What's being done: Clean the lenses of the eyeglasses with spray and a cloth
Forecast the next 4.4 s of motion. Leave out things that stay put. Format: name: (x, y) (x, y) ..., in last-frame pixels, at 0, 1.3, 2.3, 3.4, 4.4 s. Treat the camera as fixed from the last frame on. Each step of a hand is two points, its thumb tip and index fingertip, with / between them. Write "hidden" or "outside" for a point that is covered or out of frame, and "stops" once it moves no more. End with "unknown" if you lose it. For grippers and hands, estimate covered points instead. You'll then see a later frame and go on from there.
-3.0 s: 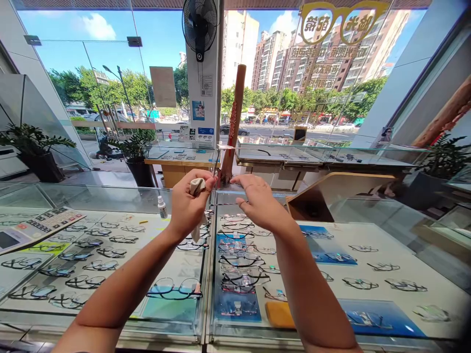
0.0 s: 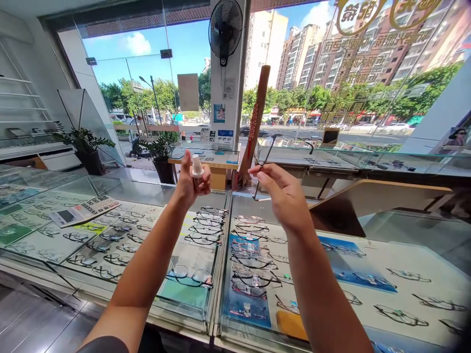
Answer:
dark-framed eyeglasses: (263, 165) (245, 171) stops
small spray bottle: (197, 173) (219, 191) (153, 190) (142, 205) (142, 205)
left hand: (185, 146)/(201, 179) (231, 177)/(219, 202) (163, 189)/(161, 187) (166, 202)/(168, 195) (168, 194)/(168, 196)
right hand: (258, 173)/(250, 173) (242, 178)/(234, 181) (247, 175)/(241, 177) (243, 178)/(239, 180) (245, 177)/(239, 180)

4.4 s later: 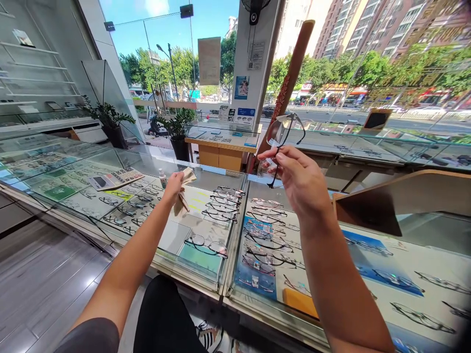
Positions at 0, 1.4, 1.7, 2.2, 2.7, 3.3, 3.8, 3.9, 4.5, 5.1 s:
dark-framed eyeglasses: (280, 147) (287, 144) (289, 144) (297, 137) (290, 138) (298, 135) (296, 135) (296, 136) (300, 135) (297, 140)
beige cleaning cloth: (183, 191) (262, 182) (267, 191) (269, 183) (269, 182) (266, 188) (264, 186) (264, 184) (269, 186) (267, 177)
left hand: (186, 171)/(186, 173) (277, 156)/(278, 171) (280, 165)/(280, 171) (291, 171)/(294, 156) (284, 168)/(288, 158) (287, 148)/(289, 155) (291, 158)/(285, 157) (290, 163)/(286, 156) (290, 172)/(290, 170) (286, 161)/(284, 152)
right hand: (274, 155)/(266, 158) (285, 147)/(278, 151) (288, 145)/(280, 152) (296, 142)/(288, 148) (289, 145)/(282, 151) (289, 144)/(279, 144) (286, 147)/(273, 144) (288, 147)/(275, 145) (295, 143)/(284, 142) (288, 151)/(286, 152)

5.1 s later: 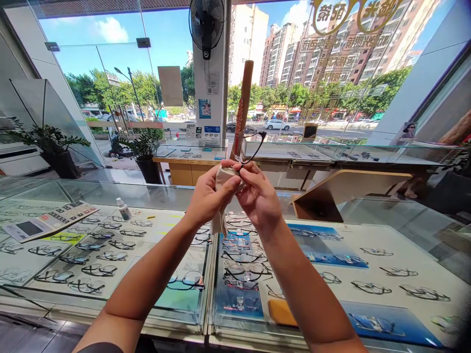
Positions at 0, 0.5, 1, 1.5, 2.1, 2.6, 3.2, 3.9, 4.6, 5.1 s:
dark-framed eyeglasses: (247, 159) (245, 161) (239, 172) (230, 177) (230, 178) (229, 177) (224, 182) (227, 177) (225, 177) (235, 175)
beige cleaning cloth: (222, 198) (221, 207) (211, 195) (207, 192) (212, 195) (212, 198) (211, 202) (211, 201) (213, 205) (199, 173)
left hand: (241, 179)/(240, 169) (234, 173)/(239, 183) (216, 157)/(222, 176) (209, 151)/(220, 169) (222, 167)/(220, 171) (230, 175)/(227, 170) (215, 155)/(220, 177) (231, 180)/(221, 169) (210, 153)/(218, 166) (227, 180)/(216, 145)
right hand: (241, 170)/(240, 170) (242, 167)/(239, 173) (240, 171)/(240, 178) (229, 179)/(228, 182) (227, 178)/(228, 184) (225, 181)/(224, 185) (219, 190)/(218, 196) (224, 185)/(219, 186) (222, 180)/(220, 186) (238, 175)/(238, 183)

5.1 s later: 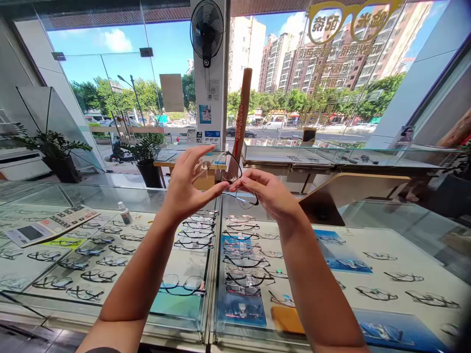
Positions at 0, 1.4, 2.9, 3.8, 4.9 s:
dark-framed eyeglasses: (235, 178) (230, 158) (230, 158) (229, 162) (227, 160)
beige cleaning cloth: (200, 176) (195, 193) (197, 202) (198, 182) (184, 210)
left hand: (228, 184)/(217, 150) (222, 169)/(197, 147) (220, 167)/(201, 152) (225, 171)/(202, 152) (214, 168)/(201, 154)
right hand: (239, 178)/(239, 187) (243, 171)/(260, 146) (251, 170)/(257, 149) (241, 172)/(251, 154) (249, 170)/(250, 156)

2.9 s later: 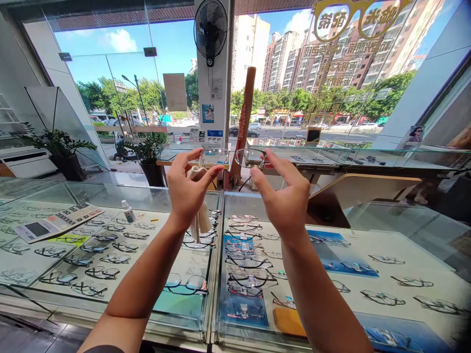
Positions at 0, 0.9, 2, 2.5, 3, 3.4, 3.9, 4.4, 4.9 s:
beige cleaning cloth: (199, 201) (201, 181) (187, 209) (198, 181) (203, 195) (202, 184) (202, 189) stops
right hand: (255, 169)/(261, 148) (244, 171)/(255, 154) (252, 170)/(254, 155) (248, 170)/(263, 146) (247, 175)/(271, 144) (278, 163)/(271, 149) (276, 160)/(272, 157) (278, 160)/(276, 158) (280, 161)/(278, 157)

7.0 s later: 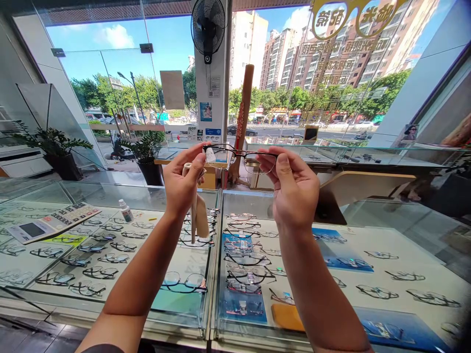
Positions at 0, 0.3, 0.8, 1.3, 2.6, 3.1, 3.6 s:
dark-framed eyeglasses: (241, 155) (243, 160) (245, 158) (234, 156) (234, 181) (238, 172) (227, 164)
beige cleaning cloth: (197, 209) (190, 205) (186, 206) (199, 204) (199, 212) (193, 215) (201, 222)
left hand: (205, 155)/(208, 143) (204, 161)/(211, 152) (209, 169)/(214, 150) (226, 169)/(203, 143) (234, 188)/(224, 154) (228, 178)/(216, 165) (240, 178)/(231, 182)
right hand: (280, 153)/(271, 149) (284, 151)/(273, 150) (285, 150)/(276, 149) (269, 155)/(260, 152) (234, 181)/(234, 183) (239, 173)/(238, 174) (232, 178)/(224, 175)

